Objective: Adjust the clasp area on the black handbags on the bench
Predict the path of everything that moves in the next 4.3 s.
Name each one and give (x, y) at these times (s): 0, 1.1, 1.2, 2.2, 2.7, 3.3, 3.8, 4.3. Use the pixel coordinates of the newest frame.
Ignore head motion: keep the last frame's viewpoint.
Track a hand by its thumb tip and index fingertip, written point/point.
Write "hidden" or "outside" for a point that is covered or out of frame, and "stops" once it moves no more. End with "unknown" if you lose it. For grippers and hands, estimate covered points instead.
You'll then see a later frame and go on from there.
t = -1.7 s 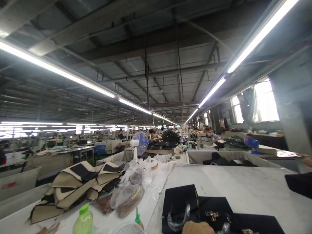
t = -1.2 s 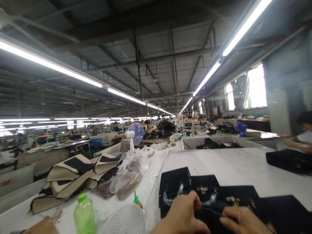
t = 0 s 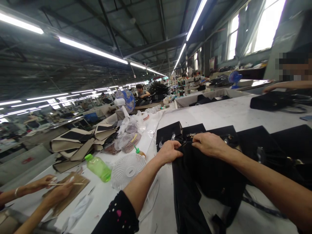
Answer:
black handbag: (207, 182) (206, 184) (206, 184) (204, 183) (202, 182) (188, 218) (184, 231) outside
left hand: (182, 156)/(183, 153) (183, 155)/(182, 154) (182, 156)/(182, 154) (170, 187)/(164, 171) (166, 208)/(172, 201) (163, 216)/(165, 207) (165, 204)/(163, 185) (165, 201)/(167, 189)
right hand: (192, 144)/(194, 145) (182, 147)/(184, 147) (182, 146)/(185, 147) unknown

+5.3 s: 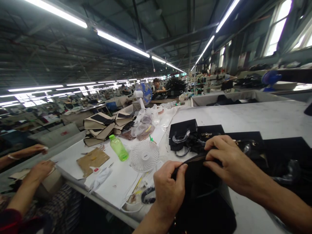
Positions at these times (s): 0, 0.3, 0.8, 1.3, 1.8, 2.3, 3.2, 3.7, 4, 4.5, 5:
black handbag: (204, 198) (203, 182) (202, 187) (200, 187) (201, 189) (200, 186) (190, 173) (208, 186) (210, 187) (218, 182) (218, 181)
left hand: (183, 164)/(185, 168) (178, 154)/(179, 159) (181, 162)/(180, 168) (180, 160)/(179, 165) (179, 159)/(177, 164) (192, 154)/(192, 157) (186, 146)/(187, 147) (187, 145)/(185, 147) (183, 144)/(181, 146) (197, 153)/(203, 146) (210, 152)/(206, 151)
right hand: (208, 158)/(210, 167) (211, 153)/(213, 160) (207, 151)/(211, 158) (205, 150)/(209, 152) (206, 149)/(209, 150) (206, 149)/(207, 148) (186, 218)/(194, 222) (238, 175)/(228, 160) (238, 208)/(233, 171) (237, 171)/(235, 171) (239, 169)/(239, 169)

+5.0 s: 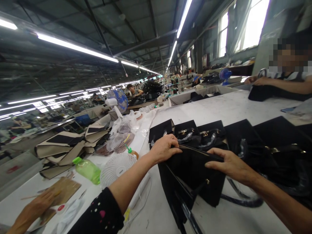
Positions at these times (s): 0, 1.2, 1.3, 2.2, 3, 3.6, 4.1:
black handbag: (191, 179) (189, 176) (189, 176) (190, 173) (195, 173) stops
left hand: (182, 152)/(178, 152) (177, 146)/(175, 149) (178, 145)/(175, 149) (169, 144)/(168, 147) (166, 155)/(163, 144) (167, 146)/(167, 144) (168, 145)/(167, 143)
right hand: (205, 162)/(206, 161) (193, 147)/(195, 150) (192, 145)/(198, 151) (184, 141)/(187, 146) (174, 143)/(179, 144) (178, 140)/(182, 143) (171, 141)/(176, 141)

